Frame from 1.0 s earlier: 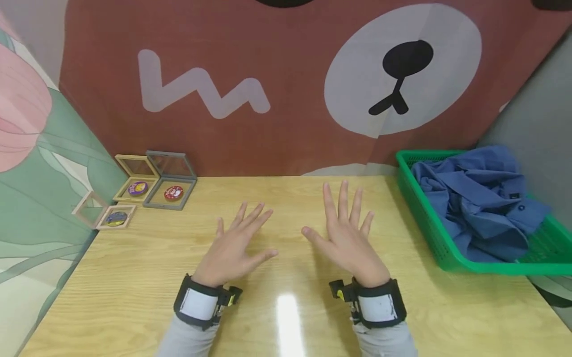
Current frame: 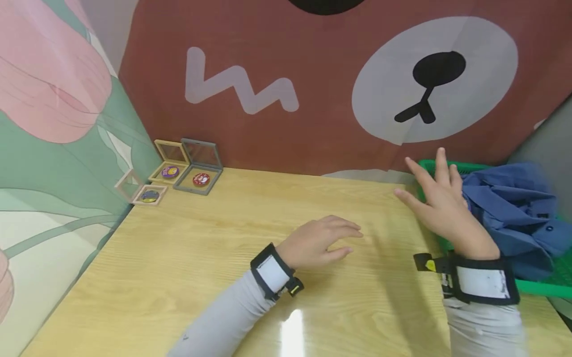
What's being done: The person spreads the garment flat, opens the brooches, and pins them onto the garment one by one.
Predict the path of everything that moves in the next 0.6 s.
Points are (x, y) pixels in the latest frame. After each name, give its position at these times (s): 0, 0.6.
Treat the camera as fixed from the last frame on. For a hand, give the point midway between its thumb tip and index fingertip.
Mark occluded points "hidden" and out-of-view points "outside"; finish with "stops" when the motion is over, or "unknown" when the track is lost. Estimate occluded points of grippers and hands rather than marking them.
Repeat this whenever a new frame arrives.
left hand: (360, 243) (393, 245)
right hand: (403, 174) (437, 172)

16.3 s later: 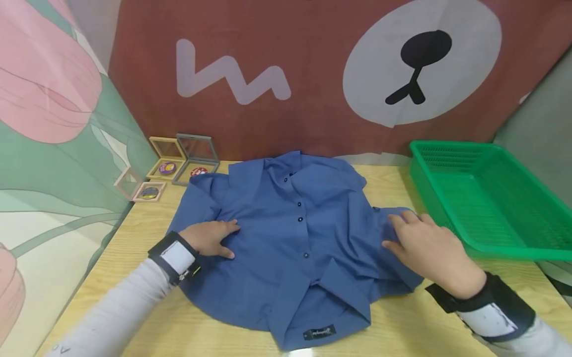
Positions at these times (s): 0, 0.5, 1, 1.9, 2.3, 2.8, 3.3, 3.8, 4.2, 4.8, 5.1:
left hand: (241, 240) (276, 195) (300, 191) (311, 193) (310, 193) (299, 191) (291, 191) (277, 196) (272, 195) stops
right hand: (390, 238) (346, 222) (305, 255) (304, 274) (308, 274) (314, 273) (329, 269) (347, 260) (357, 251) (362, 240) (365, 236)

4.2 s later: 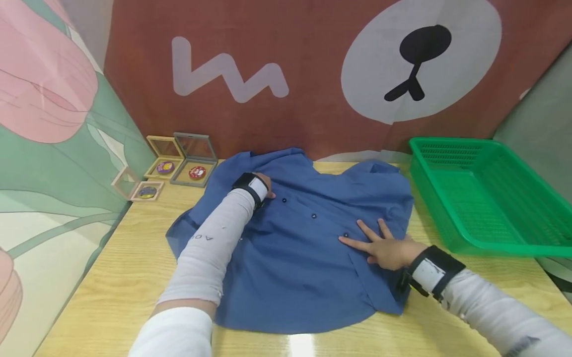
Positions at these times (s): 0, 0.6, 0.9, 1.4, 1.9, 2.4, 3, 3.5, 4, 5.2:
blue button-up shirt: (297, 236) (297, 235) (298, 236) (298, 236) (300, 236) (298, 237) (296, 236) (299, 239) (304, 239) (316, 239)
left hand: (270, 194) (268, 194) (268, 193) (268, 194) (265, 194) (241, 195) (240, 210) (242, 218) (245, 237) (302, 267)
right hand: (356, 249) (362, 238) (365, 234) (368, 227) (367, 225) (366, 215) (362, 220) (358, 207) (354, 198) (338, 189)

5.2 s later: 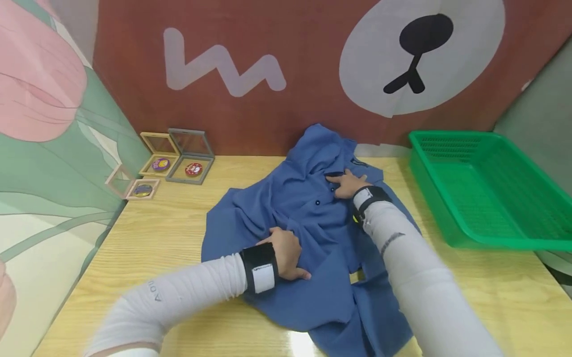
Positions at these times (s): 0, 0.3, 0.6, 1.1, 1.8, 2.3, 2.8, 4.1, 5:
blue button-up shirt: (315, 236) (318, 236) (321, 236) (327, 240) (331, 237) (335, 236) (336, 234) (331, 237) (327, 227)
left hand: (301, 265) (317, 270) (321, 273) (293, 268) (318, 290) (346, 287) (351, 272) (286, 162) (290, 129)
right hand: (336, 185) (331, 186) (328, 186) (338, 177) (321, 188) (318, 188) (311, 190) (344, 166) (353, 124)

